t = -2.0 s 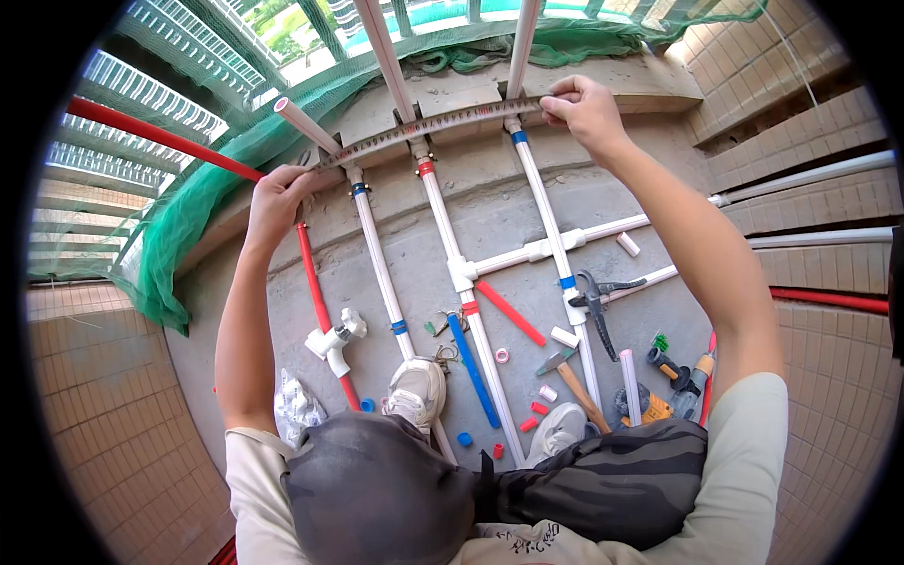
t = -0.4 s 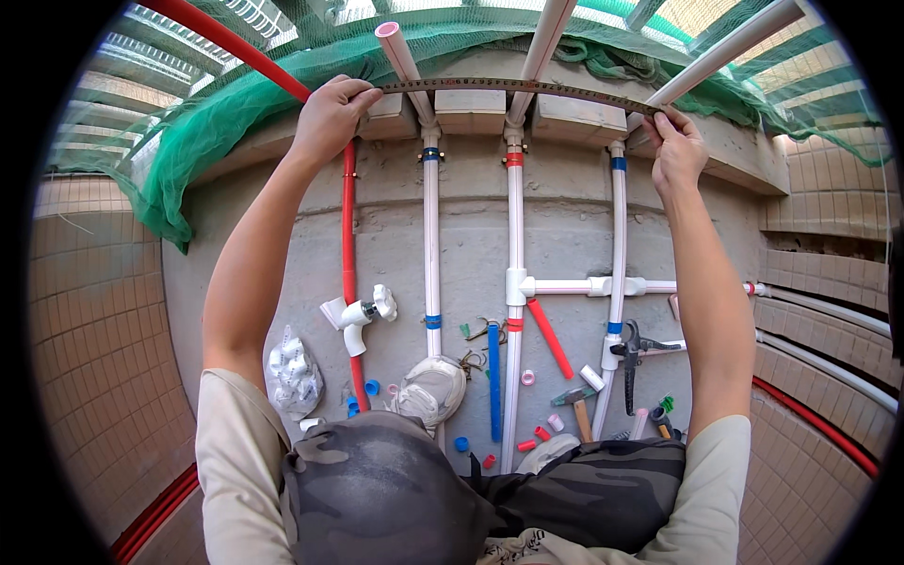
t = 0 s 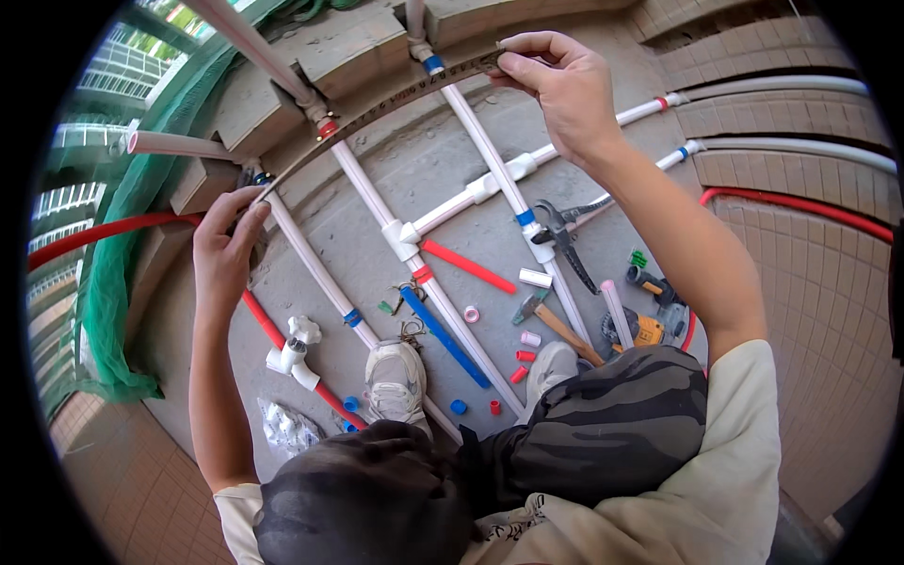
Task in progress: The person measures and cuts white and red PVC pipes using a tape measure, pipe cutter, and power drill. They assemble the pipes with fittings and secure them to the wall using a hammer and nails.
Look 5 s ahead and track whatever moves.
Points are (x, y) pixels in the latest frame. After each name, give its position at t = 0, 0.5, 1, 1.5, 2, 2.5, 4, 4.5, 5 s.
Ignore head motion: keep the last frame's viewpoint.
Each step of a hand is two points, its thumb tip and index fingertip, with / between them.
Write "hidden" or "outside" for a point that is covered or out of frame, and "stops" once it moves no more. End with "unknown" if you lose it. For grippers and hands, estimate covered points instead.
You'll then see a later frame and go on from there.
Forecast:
tape measure: (370, 116) (655, 337) (622, 382) (626, 366) (626, 371) (650, 348) (616, 328) (615, 329) (622, 407)
long white pipe: (617, 314) (617, 314) (617, 314) (617, 314) (617, 314) (655, 379) (645, 353) (647, 351) (652, 358)
left hand: (262, 206)/(261, 192) (630, 304)/(639, 313) (588, 342)/(590, 341) (583, 307)/(579, 311) (586, 295)/(573, 279) (577, 176)/(581, 174) (628, 321)/(613, 309) stops
right hand: (506, 57)/(503, 47) (626, 357)/(624, 279) (599, 402)/(598, 382) (627, 397)/(622, 396) (620, 398)/(614, 400) (645, 403)/(650, 399) (647, 393)/(651, 385) (648, 392)/(653, 384) (612, 423)/(619, 397)

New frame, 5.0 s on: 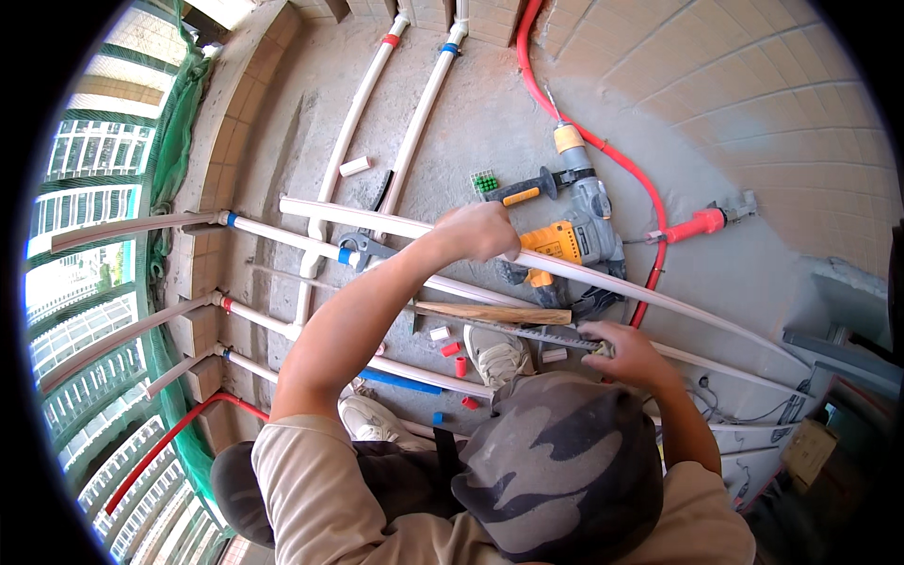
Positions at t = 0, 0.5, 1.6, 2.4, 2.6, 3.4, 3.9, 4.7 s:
tape measure: (579, 342) (653, 353) (498, 129) stops
long white pipe: (565, 270) (593, 278) (543, 302) (679, 293) (667, 290) (658, 294) (650, 297) (680, 287)
black pipe cutter: (370, 240) (370, 240) (379, 234) (604, 308) (594, 300) (592, 304) (575, 304) (569, 294)
left hand: (514, 253)/(496, 253) (508, 257)/(493, 254) (511, 306)/(493, 302) (611, 268)/(589, 263) (594, 270)/(571, 267) (589, 278)/(567, 273) (578, 286)/(561, 272) (588, 279)/(557, 253)
right hand: (591, 360)/(589, 324) (638, 367)/(637, 327) (411, 233)/(380, 206) (567, 315)/(573, 304) (555, 311)/(560, 293) (547, 314)/(560, 287) (529, 317)/(546, 295) (511, 323)/(533, 293)

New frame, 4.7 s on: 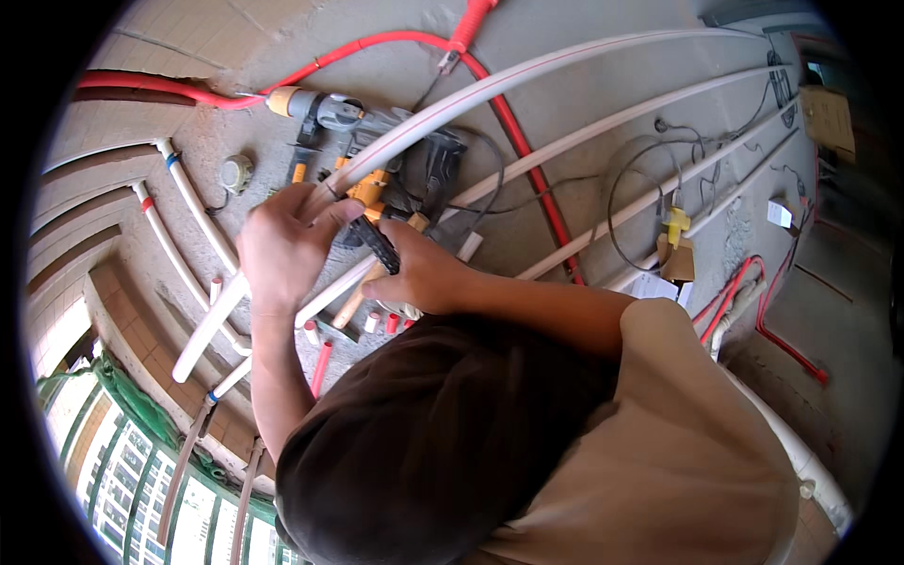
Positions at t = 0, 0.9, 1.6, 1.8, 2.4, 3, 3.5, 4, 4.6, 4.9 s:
long white pipe: (438, 113) (454, 118) (673, 82) stops
short white pipe length: hidden hidden (202, 287) (207, 221) (215, 256) (220, 248) (268, 299) (270, 250) (235, 375) (250, 382)
black pipe cutter: (367, 233) (377, 229) (421, 170) (520, 93) (593, 81) (645, 76) (582, 75) stops
left hand: (361, 208)/(322, 219) (360, 202)/(314, 219) (267, 209)/(246, 197) (236, 214)/(201, 202) (171, 197)/(178, 203) (197, 203)/(189, 183) (312, 240)/(290, 251) (192, 373)/(195, 389) (190, 373)/(207, 369) (231, 413)/(227, 406)
right hand: (371, 291)/(378, 239) (372, 279)/(394, 263) (413, 207)/(431, 220) (497, 129)/(513, 127) (565, 101)/(580, 95) (615, 89)/(630, 98) (442, 114)/(438, 60) (347, 159)/(347, 153) (352, 342)/(352, 328) (337, 295)/(324, 281)

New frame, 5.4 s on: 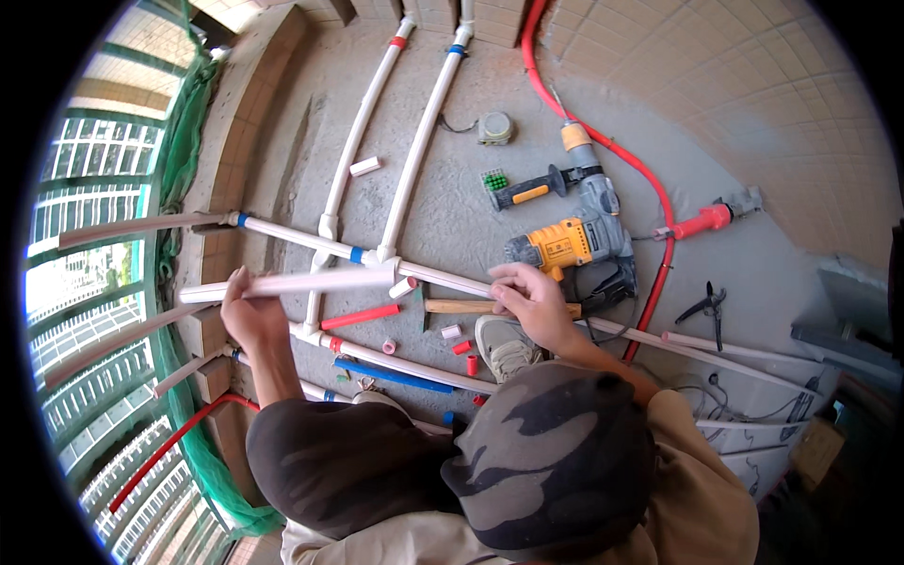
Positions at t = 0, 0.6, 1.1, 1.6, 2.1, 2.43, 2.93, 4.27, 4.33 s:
short white pipe length: (290, 284) (420, 255) (359, 305) (403, 290) (359, 308) (315, 412) (352, 529) (275, 475) (277, 475)
orange and grey power drill: (582, 233) (582, 233) (550, 227) (552, 255) (496, 240) (372, 314) (279, 484) (268, 412) (266, 413)
wooden-handled hammer: (480, 307) (480, 307) (480, 307) (461, 314) (323, 392) stops
left hand: (245, 268)/(244, 268) (440, 261)/(442, 242) (379, 306)/(379, 288) (439, 292)/(431, 265) (368, 334)/(406, 272) (333, 456)/(344, 369) (388, 528)/(336, 474) (252, 461)/(263, 446) (253, 462)/(266, 446)
right hand: (500, 288)/(494, 273) (606, 263)/(616, 241) (581, 267)/(594, 268) (578, 298)/(573, 283) (558, 272)/(552, 261) (470, 273)/(455, 248) (253, 446)/(231, 424) (267, 366)/(262, 360) (257, 371)/(253, 364)

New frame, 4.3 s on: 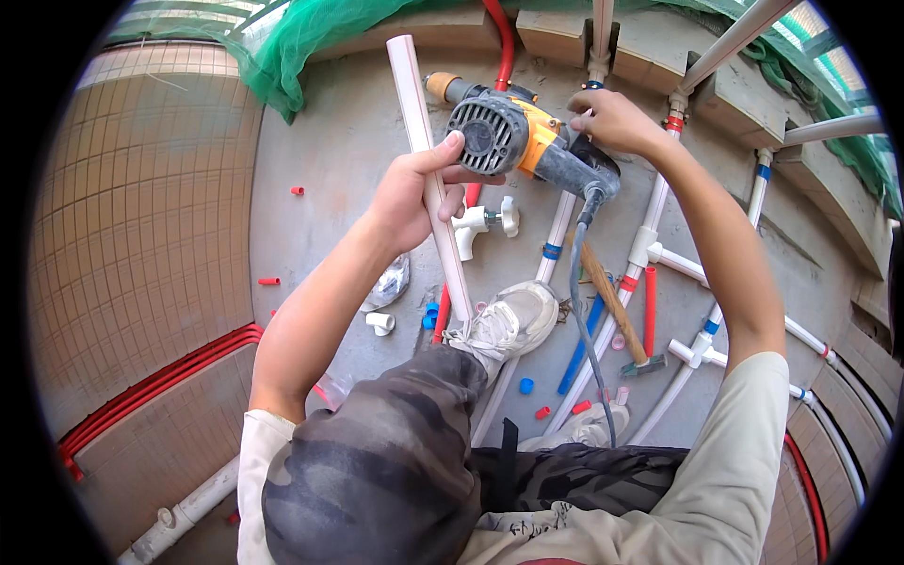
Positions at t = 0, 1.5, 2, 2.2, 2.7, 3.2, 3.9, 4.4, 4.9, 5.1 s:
short white pipe length: (434, 184) hidden hidden hidden hidden (793, 436) (570, 562) (572, 547) (610, 518) (608, 514)
orange and grey power drill: (516, 137) (533, 105) stops
printed clear bag of fittings: hidden (396, 439) (358, 428) (343, 431) (277, 351) (591, 266) (746, 490) (637, 447) (567, 417) (554, 405)
left hand: (454, 136)/(483, 159) (421, 441)/(399, 437) (353, 442)/(353, 448) (324, 437)/(325, 445) (229, 362)/(241, 360) (538, 257)/(548, 169) (761, 490)/(771, 477) (594, 471)/(636, 438) (558, 436)/(602, 394) (556, 423)/(580, 386)

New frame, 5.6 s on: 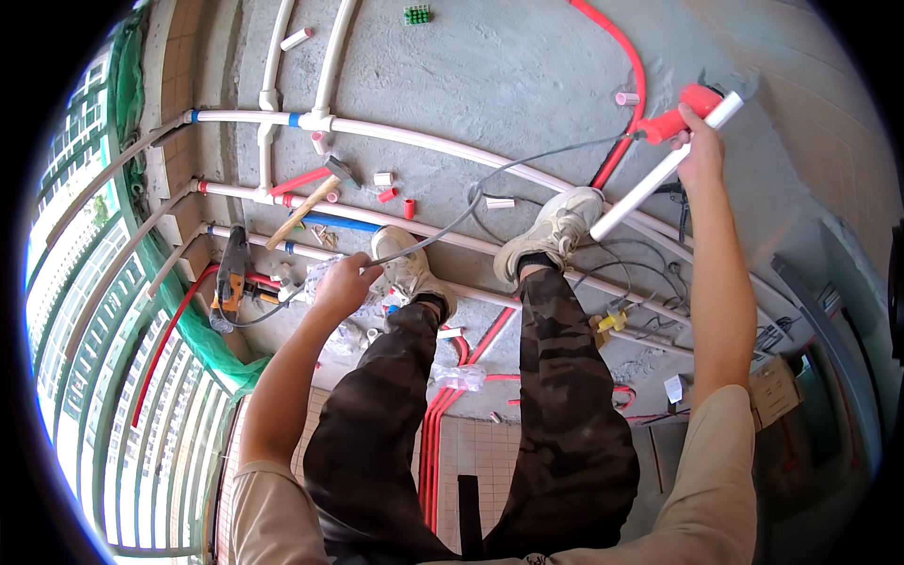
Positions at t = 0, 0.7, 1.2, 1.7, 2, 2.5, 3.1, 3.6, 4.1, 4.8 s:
short white pipe length: (667, 165) (532, 195) (637, 191) (645, 174) (663, 168) (636, 38) (699, 12) (699, 12) hidden hidden
orange and grey power drill: (229, 282) (217, 279) (193, 269) (198, 257) stops
printed clear bag of fittings: (343, 294) (314, 327) (321, 304) (294, 193) (367, 31) outside outside outside outside outside
red pipe welding tool: (695, 107) (515, 118) (510, 109) stops
left hand: (379, 270)/(368, 268) (331, 303)/(314, 291) (340, 283)/(330, 277) (340, 187)/(314, 172) (364, 42)/(352, 39) outside outside outside outside outside
right hand: (678, 104)/(680, 108) (495, 145)/(511, 158) (586, 164)/(604, 163) (619, 167)/(632, 153) (626, 129)/(634, 121) (618, 33)/(630, 28) outside outside outside outside

